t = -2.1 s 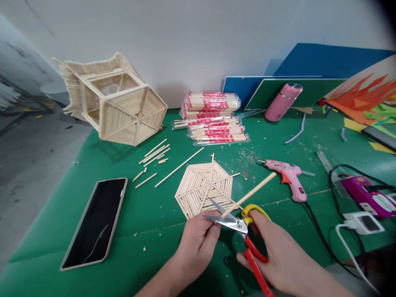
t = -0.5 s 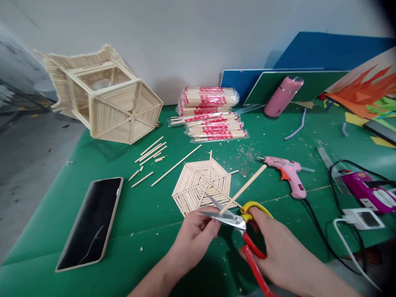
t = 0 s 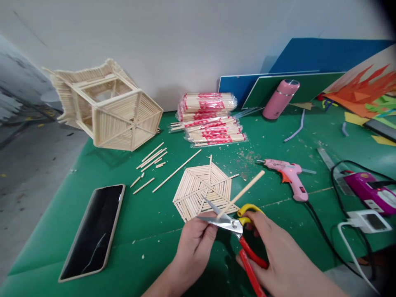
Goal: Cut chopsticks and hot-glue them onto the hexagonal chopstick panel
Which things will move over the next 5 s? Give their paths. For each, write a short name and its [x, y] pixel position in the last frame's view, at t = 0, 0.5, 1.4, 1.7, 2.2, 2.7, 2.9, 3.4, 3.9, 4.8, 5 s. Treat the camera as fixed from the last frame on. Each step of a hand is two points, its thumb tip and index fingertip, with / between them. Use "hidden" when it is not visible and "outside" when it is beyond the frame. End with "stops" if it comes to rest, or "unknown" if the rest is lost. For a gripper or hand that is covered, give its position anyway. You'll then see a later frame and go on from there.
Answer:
scissors with red and yellow handles: [239, 230] [244, 238] [244, 236] [247, 241] [245, 236] [250, 244] [247, 240] [271, 192] stops
wooden chopstick: [241, 195] [244, 200] [249, 201] [252, 205] [248, 201] [250, 205] [247, 204] [201, 171] [218, 212] stops
left hand: [216, 223]/[225, 229] [225, 231]/[226, 244] [222, 229]/[227, 244] [228, 237]/[229, 255] [226, 238]/[226, 250] [231, 248]/[222, 259] [229, 240]/[223, 255] [193, 200]/[198, 202] [213, 220]/[217, 219] [209, 223]/[213, 224] [209, 222]/[213, 223]
right hand: [244, 252]/[242, 217] [249, 274]/[245, 237] [245, 269]/[244, 230] [253, 264]/[245, 240] [248, 268]/[246, 229] [257, 268]/[250, 246] [254, 272]/[249, 239] [270, 207]/[280, 189] [228, 218]/[216, 211] [224, 215]/[216, 211] [223, 214]/[215, 211]

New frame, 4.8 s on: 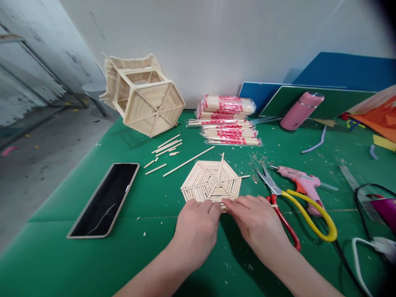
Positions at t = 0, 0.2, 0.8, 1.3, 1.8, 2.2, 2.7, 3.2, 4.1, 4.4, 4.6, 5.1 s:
wooden chopstick: [222, 207] [223, 206] [222, 207] [283, 258] [267, 192] [269, 193] [230, 215] [218, 216] [216, 215] [225, 214] stops
short chopstick piece: hidden hidden hidden [217, 216] [196, 190] [185, 176] [175, 163] stops
left hand: [215, 213]/[218, 217] [214, 212]/[218, 215] [215, 206]/[215, 212] [215, 218]/[215, 233] [182, 158]/[181, 160] [186, 155]/[184, 150] [220, 215]/[218, 227] [204, 220]/[207, 208] [202, 219]/[206, 219] stops
right hand: [231, 208]/[223, 204] [231, 207]/[222, 203] [230, 205]/[224, 205] [281, 258]/[262, 266] [271, 186]/[269, 179] [269, 185]/[267, 179] [227, 222]/[224, 206] [235, 218]/[232, 221] [228, 216]/[224, 219] [249, 207]/[241, 205] [257, 213]/[255, 211] [251, 213]/[250, 214]

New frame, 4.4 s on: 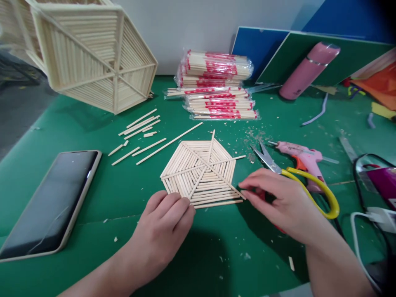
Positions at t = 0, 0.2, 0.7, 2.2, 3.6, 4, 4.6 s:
pink hot glue gun: [306, 157] [306, 157] [306, 157] [306, 157] hidden [305, 173] [256, 206]
wooden chopstick: [217, 204] [218, 203] [217, 201] [217, 203] [216, 210] [213, 211] [210, 218]
left hand: [188, 216]/[194, 213] [191, 215]/[196, 214] [191, 213]/[194, 214] [187, 209]/[192, 211] [182, 222]/[189, 224] [179, 226]/[185, 220] [181, 238]/[188, 228]
right hand: [245, 194]/[236, 193] [254, 200]/[252, 197] [247, 200]/[245, 201] [261, 193]/[256, 191] unknown

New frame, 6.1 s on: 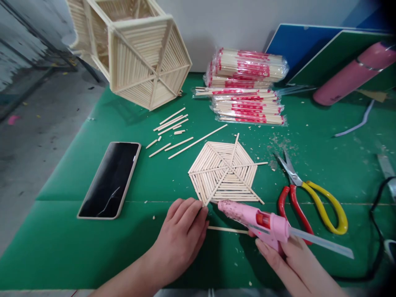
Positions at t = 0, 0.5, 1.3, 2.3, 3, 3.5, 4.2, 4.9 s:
pink hot glue gun: [259, 222] [270, 219] [256, 221] [257, 219] [256, 222] [259, 223] [259, 224] [264, 223]

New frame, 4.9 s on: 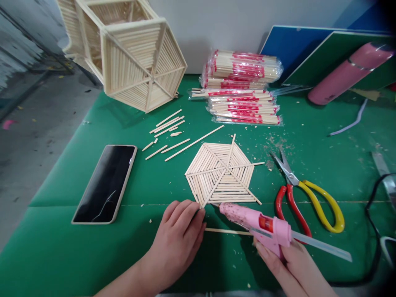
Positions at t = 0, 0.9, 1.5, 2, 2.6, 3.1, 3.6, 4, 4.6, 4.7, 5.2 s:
pink hot glue gun: [261, 224] [253, 222] [253, 222] [258, 223] [268, 224] [277, 225] [286, 227] [292, 228] [301, 230] [304, 230] [312, 232]
right hand: [260, 249]/[253, 233] [252, 245]/[242, 224] [252, 247]/[243, 226] [257, 248]/[248, 225] [267, 250]/[259, 226] [276, 253]/[266, 231] [285, 252]/[273, 233] [291, 255]/[279, 241] [301, 257]/[289, 240] [305, 258]/[292, 243] [310, 259]/[296, 241]

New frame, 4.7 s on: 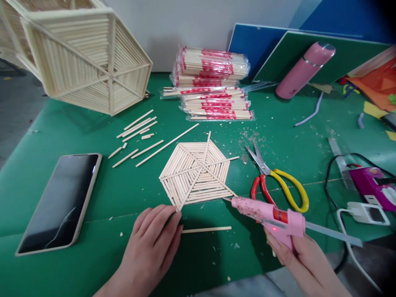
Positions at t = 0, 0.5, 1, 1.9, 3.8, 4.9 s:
pink hot glue gun: [275, 218] [282, 218] [289, 219] [286, 219] [306, 201] [228, 209]
left hand: [176, 227]/[183, 215] [176, 227]/[183, 215] [175, 226]/[183, 215] [176, 227]/[182, 215] [183, 241]/[189, 233] [178, 242]/[184, 238]
right hand: [275, 244]/[266, 231] [281, 244]/[270, 229] [284, 246]/[275, 229] [284, 247]/[276, 235] [301, 217]/[296, 221] [233, 229]/[225, 213]

